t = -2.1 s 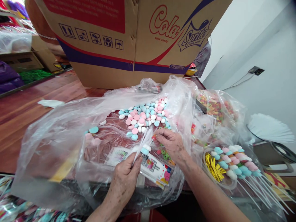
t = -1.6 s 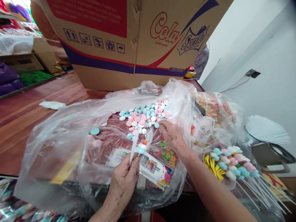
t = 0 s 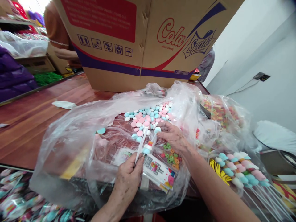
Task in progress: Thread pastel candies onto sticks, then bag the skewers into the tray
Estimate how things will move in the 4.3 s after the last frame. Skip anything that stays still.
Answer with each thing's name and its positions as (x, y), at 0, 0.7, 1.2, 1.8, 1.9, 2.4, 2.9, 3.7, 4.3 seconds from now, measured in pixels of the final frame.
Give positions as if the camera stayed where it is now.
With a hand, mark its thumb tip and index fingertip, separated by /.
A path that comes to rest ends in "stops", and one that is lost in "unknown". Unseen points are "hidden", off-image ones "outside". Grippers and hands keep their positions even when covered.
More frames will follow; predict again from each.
bunch of white sticks: (141, 147) (142, 146) (140, 148) (139, 147) (139, 147) (136, 144) (136, 146) (137, 147) (147, 151)
blue and white candy skewer: (147, 150) (147, 151) (147, 150) (146, 150) (146, 150) (144, 147) (145, 148) (146, 147) (153, 152)
orange gummy ring: (150, 143) (151, 144) (151, 143) (150, 144) (149, 144) (145, 144) (146, 145) (147, 145) (155, 150)
blue and white candy pair: (158, 130) (158, 131) (157, 133) (152, 138) (151, 138) (148, 140) (148, 140) (150, 140) (158, 147)
green and orange gummy rings: hidden hidden hidden hidden hidden hidden hidden (168, 139) (164, 134)
left hand: (143, 158)/(145, 163) (144, 158)/(147, 158) (144, 159)/(146, 163) (143, 158)/(143, 167) (143, 158)/(143, 165) (142, 157)/(139, 168) (142, 158)/(140, 169) (142, 158)/(140, 171) (147, 162)/(150, 164)
right hand: (158, 134)/(157, 128) (157, 136)/(156, 130) (158, 134)/(154, 130) (155, 139)/(150, 133) (154, 140)/(149, 135) (163, 135)/(157, 130) (168, 138)/(165, 139) (171, 145)/(169, 148) (165, 138)/(163, 134)

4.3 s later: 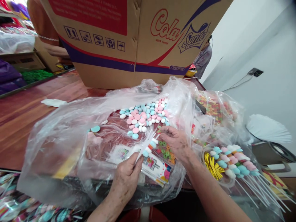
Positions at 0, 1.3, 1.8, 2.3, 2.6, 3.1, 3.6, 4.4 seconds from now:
bunch of white sticks: (142, 147) (136, 145) (121, 142) (121, 142) (122, 142) (124, 142) (135, 145) (133, 146)
blue and white candy skewer: (149, 149) (141, 147) (134, 141) (134, 141) (134, 141) (136, 141) (143, 142) (143, 141)
orange gummy ring: (150, 147) (142, 145) (134, 141) (135, 141) (135, 141) (136, 141) (143, 143) (142, 142)
blue and white candy pair: (154, 143) (144, 141) (135, 136) (136, 136) (136, 136) (138, 136) (146, 138) (145, 138)
green and orange gummy rings: (160, 130) hidden (137, 130) (137, 130) (137, 129) (139, 130) (148, 132) (147, 133)
white candy pair: hidden hidden hidden hidden (144, 129) (145, 129) (151, 126) (148, 129)
left hand: (143, 159)/(146, 160) (140, 156)/(140, 162) (132, 154)/(134, 160) (133, 153)/(134, 158) (134, 153)/(134, 159) (134, 154)/(134, 160) (139, 156)/(137, 166) (138, 155)/(136, 166)
right hand: (160, 134)/(159, 131) (150, 141)/(142, 136) (146, 132)/(141, 130) (153, 129)/(148, 127) (145, 129)/(142, 127) (146, 131)/(144, 128) (152, 126)/(154, 124) (149, 130)/(144, 128)

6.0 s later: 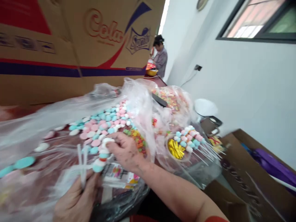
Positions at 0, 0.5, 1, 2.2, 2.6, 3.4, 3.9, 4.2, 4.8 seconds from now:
bunch of white sticks: hidden hidden (86, 154) (81, 162) (89, 161) (90, 161) (91, 161) (92, 161) (94, 161)
blue and white candy skewer: (102, 157) (150, 131) (190, 133) hidden hidden hidden hidden hidden hidden
blue and white candy pair: (104, 154) (149, 131) hidden hidden hidden hidden hidden hidden hidden
white candy pair: (108, 144) (150, 121) (191, 129) hidden hidden hidden hidden hidden hidden
pink candy pair: hidden hidden hidden hidden hidden (123, 139) (124, 141) (124, 141) (126, 133)
right hand: (108, 144)/(106, 141) (150, 126)/(146, 120) (189, 136)/(187, 133) (119, 146)/(111, 144) (124, 144)/(120, 145) (123, 140)/(120, 140) (111, 145)/(109, 147) (124, 141)/(125, 144) (126, 135)/(122, 135)

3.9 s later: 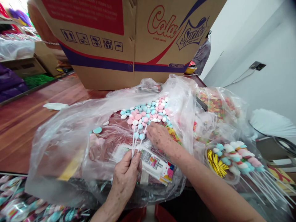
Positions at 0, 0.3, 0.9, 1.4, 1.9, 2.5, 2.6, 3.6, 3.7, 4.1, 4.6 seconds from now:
bunch of white sticks: (135, 141) (135, 142) (137, 142) (137, 142) (142, 142) (144, 141) (144, 141) (142, 142) (142, 142) (138, 141) (138, 143)
pink-based candy skewer: hidden hidden hidden hidden hidden hidden hidden (147, 140) (146, 140) (142, 143) (142, 146)
pink candy pair: (159, 132) (159, 133) (163, 126) (158, 131) (160, 127) (159, 127) (159, 127) (154, 131) (153, 131) (148, 138) (142, 146)
left hand: (139, 153)/(140, 163) (139, 154)/(140, 165) (141, 154)/(140, 165) (141, 154)/(141, 166) (144, 155)/(141, 169) (144, 156)/(145, 165) (144, 155)/(143, 166) (143, 156)/(144, 165) (143, 156)/(143, 165) (142, 155)/(140, 165) (142, 155)/(142, 163)
right hand: (148, 132)/(145, 134) (159, 132)/(160, 136) (163, 128)/(159, 127) (160, 132)/(156, 133) (159, 127)/(157, 125) (159, 127)/(157, 123) (159, 127)/(157, 122) (156, 132)/(152, 125) (156, 133)/(150, 126) (144, 150)/(137, 146) (166, 128)/(162, 127)

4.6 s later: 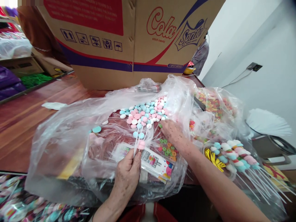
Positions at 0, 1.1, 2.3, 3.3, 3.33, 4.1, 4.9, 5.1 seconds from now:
bunch of white sticks: (136, 142) (137, 142) (141, 145) (141, 142) (140, 142) (126, 138) (130, 140) (136, 141)
pink-based candy skewer: (141, 145) (142, 146) (145, 147) (145, 146) (144, 146) (133, 143) (136, 143) (140, 144)
pink candy pair: (141, 145) (142, 146) (145, 147) (145, 146) (144, 146) (133, 144) (136, 144) (140, 145)
green gummy ring: hidden hidden (157, 127) (149, 134) (148, 135) (135, 137) (139, 138) (143, 139)
blue and white candy pair: hidden hidden hidden hidden hidden (148, 126) (143, 131) (151, 124)
left hand: (140, 153)/(141, 162) (140, 154)/(138, 166) (142, 155)/(141, 166) (142, 155)/(142, 163) (142, 154)/(142, 163) (135, 151)/(135, 163) (137, 152)/(137, 163) (140, 153)/(139, 164)
right hand: (164, 128)/(161, 127) (162, 131)/(158, 132) (156, 128)/(157, 125) (152, 136)/(146, 134) (151, 135)/(146, 133) (150, 127)/(145, 126) (144, 134)/(142, 131) (152, 124)/(153, 123)

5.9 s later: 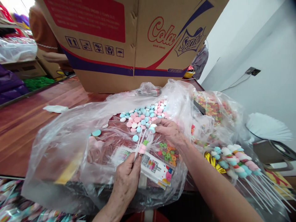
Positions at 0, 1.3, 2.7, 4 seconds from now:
bunch of white sticks: (139, 144) (132, 144) (135, 147) (144, 148)
pink-based candy skewer: (142, 148) (139, 147) (141, 147) (148, 151)
pink candy pair: (142, 149) (138, 150) (140, 149) (146, 154)
green gummy ring: (145, 142) (141, 145) (143, 144) (150, 149)
blue and white candy pair: (153, 128) (143, 140) (145, 138) (153, 144)
green gummy ring: hidden hidden (164, 140) (159, 132)
right hand: (154, 129)/(153, 125) (150, 138)/(144, 129) (168, 145)/(165, 148) (159, 134)/(160, 132)

